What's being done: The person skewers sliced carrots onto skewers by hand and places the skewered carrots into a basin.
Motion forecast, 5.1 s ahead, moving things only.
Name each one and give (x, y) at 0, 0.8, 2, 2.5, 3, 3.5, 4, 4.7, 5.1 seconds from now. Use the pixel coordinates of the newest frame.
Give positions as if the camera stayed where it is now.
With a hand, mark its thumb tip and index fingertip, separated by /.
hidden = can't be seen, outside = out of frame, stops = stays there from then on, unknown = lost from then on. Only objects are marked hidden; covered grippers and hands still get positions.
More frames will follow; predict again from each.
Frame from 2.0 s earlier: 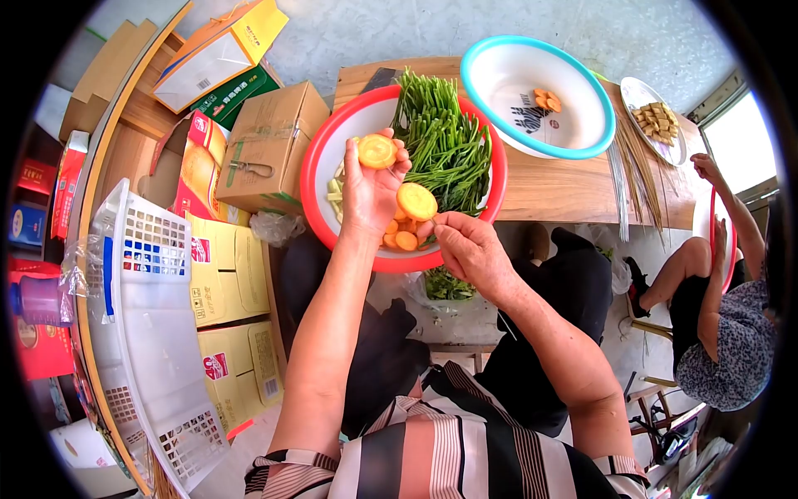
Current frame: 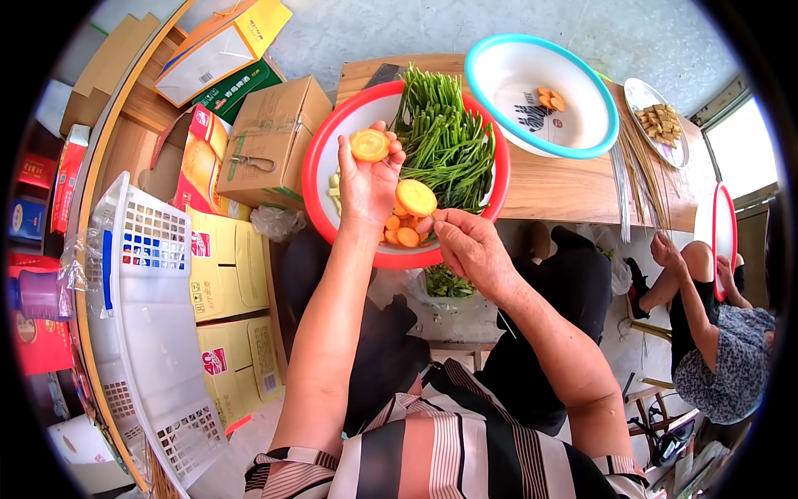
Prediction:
large carrot slice: (415, 197) (417, 196) (414, 183) (396, 188) (403, 196) (405, 198) (390, 181) (469, 137) (598, 115)
round carrot slice: hidden (375, 147) (390, 152) (375, 157) (369, 157) (381, 165) (367, 152) (435, 107) (588, 94)
thin metal skewer: (433, 218) (433, 217) (428, 209) (411, 212) (415, 217) (416, 219) (411, 210) (513, 180) (614, 146)
right hand: (439, 226)/(423, 234) (438, 227)/(425, 236) (430, 212)/(420, 216) (418, 226)/(412, 233) (419, 221)/(414, 231) (420, 224)/(414, 231) (421, 224)/(419, 228) (524, 197)/(522, 193) (614, 154)/(606, 151)

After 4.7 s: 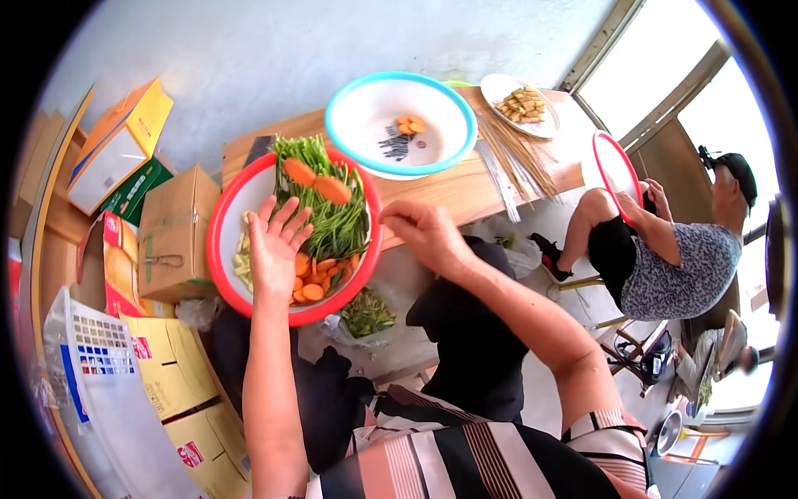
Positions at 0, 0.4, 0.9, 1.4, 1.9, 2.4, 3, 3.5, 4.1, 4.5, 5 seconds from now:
large carrot slice: (332, 190) (448, 126) (432, 122) (428, 127) stops
round carrot slice: (299, 172) (435, 110) (424, 114) (421, 121) stops
thin metal skewer: (374, 213) (466, 147) (444, 132) (441, 135) hidden hidden hidden hidden hidden hidden hidden
thin metal skewer: hidden hidden hidden hidden hidden (498, 189) (503, 187) (506, 185) (350, 272) (352, 213) (405, 269)
left hand: (248, 215)/(278, 197) (269, 214)/(297, 203) (273, 204)/(302, 197) (275, 207)/(304, 200) (288, 215)/(313, 210) (304, 212)/(327, 211) (303, 213)/(326, 213) (302, 213)/(324, 212) (316, 227)/(333, 230) (352, 259)/(360, 277) (282, 262)/(274, 265)
right hand: (388, 224)/(387, 221) (469, 154)/(462, 154) (446, 131)/(444, 132) (453, 132)/(453, 132) (521, 215)/(523, 216) (506, 208)/(506, 213) (520, 207)/(519, 210) (519, 197)/(516, 201) (373, 287)/(375, 300) (354, 222)/(345, 228) (376, 206)/(367, 216)

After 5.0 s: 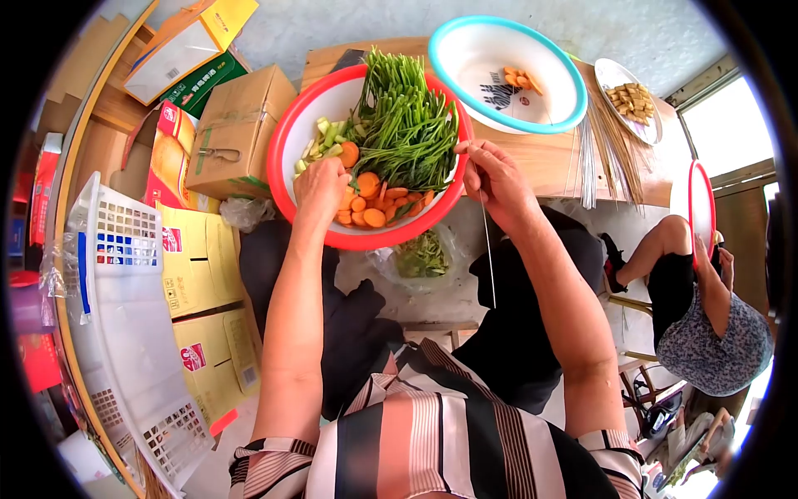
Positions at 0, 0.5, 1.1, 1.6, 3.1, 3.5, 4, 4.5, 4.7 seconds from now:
thin metal skewer: (485, 225) (472, 231) (392, 190) (388, 196) (384, 196) (386, 195) (383, 185) (386, 183) (392, 176)
round carrot slice: (344, 197) (351, 194) (340, 148) (342, 148) (348, 149) (358, 155) (361, 158) (367, 156) (376, 151)
left hand: (350, 178)/(340, 179) (355, 186)/(348, 188) (321, 129)/(350, 132) (324, 133)/(352, 135) (334, 133)/(368, 133) (342, 136)/(377, 140) (346, 139)/(381, 144) (351, 139)/(387, 145) (340, 131)/(382, 134)
right hand: (474, 146)/(461, 153) (455, 157)/(442, 165) (397, 195)/(385, 201) (391, 202)/(381, 207) (388, 200)/(374, 203) (384, 197)/(373, 203) (378, 179)/(366, 186) (385, 178)/(375, 190) (394, 168)/(383, 182)

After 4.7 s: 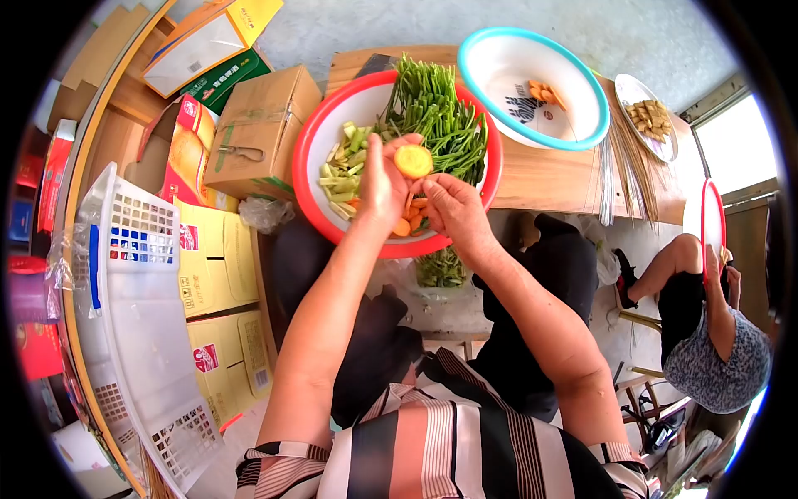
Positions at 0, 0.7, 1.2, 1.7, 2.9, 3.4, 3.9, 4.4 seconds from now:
thin metal skewer: (425, 187) (476, 190) (464, 196) (432, 211) (431, 214) (428, 205) (413, 208) (412, 207)
round carrot slice: (413, 161) (462, 158) (452, 169) (417, 189) (416, 193) (414, 182) (398, 186) (396, 181)
round carrot slice: hidden (399, 192) (399, 159) (376, 141) (378, 140) (392, 147) (375, 149) (377, 151)
left hand: (373, 137)/(415, 143) (398, 203)/(398, 178) (394, 153)/(405, 150) (355, 131)/(385, 129) (361, 136)/(388, 122) (375, 141)/(404, 129) (356, 141)/(388, 130) (358, 144)/(390, 131)
right hand: (429, 180)/(416, 192) (475, 181)/(463, 192) (466, 192)/(454, 203) (436, 216)/(426, 223) (434, 216)/(422, 225) (430, 207)/(419, 216) (418, 218)/(410, 226) (415, 213)/(409, 220)

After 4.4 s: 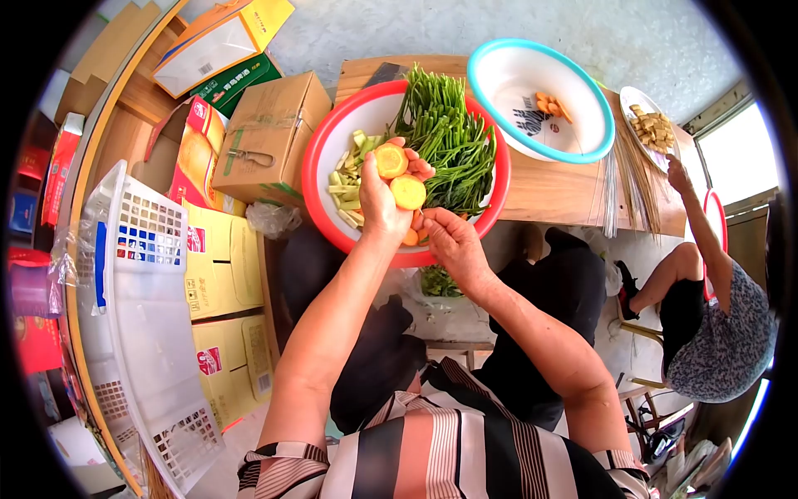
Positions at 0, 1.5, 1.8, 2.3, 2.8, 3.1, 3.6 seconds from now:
thin metal skewer: (423, 217) (429, 208) (418, 206) (460, 189) (570, 114) (571, 115) (577, 124)
round carrot slice: (408, 191) (419, 184) (387, 167) (422, 147) (549, 87) (559, 96) (568, 109)
round carrot slice: (389, 161) (397, 148) (364, 139) (399, 121) (540, 73) (553, 87) (552, 92)
left hand: (371, 153)/(402, 142) (401, 144)/(411, 143) (364, 134)/(383, 128) (355, 135)/(387, 129) (382, 142)/(411, 140) (397, 136)/(428, 141) (405, 135)/(434, 143)
right hand: (425, 223)/(419, 230) (429, 206)/(420, 215) (434, 223)/(432, 220) (479, 209)/(476, 203) (567, 126)/(566, 130) (570, 118)/(570, 120) (578, 130)/(583, 132)

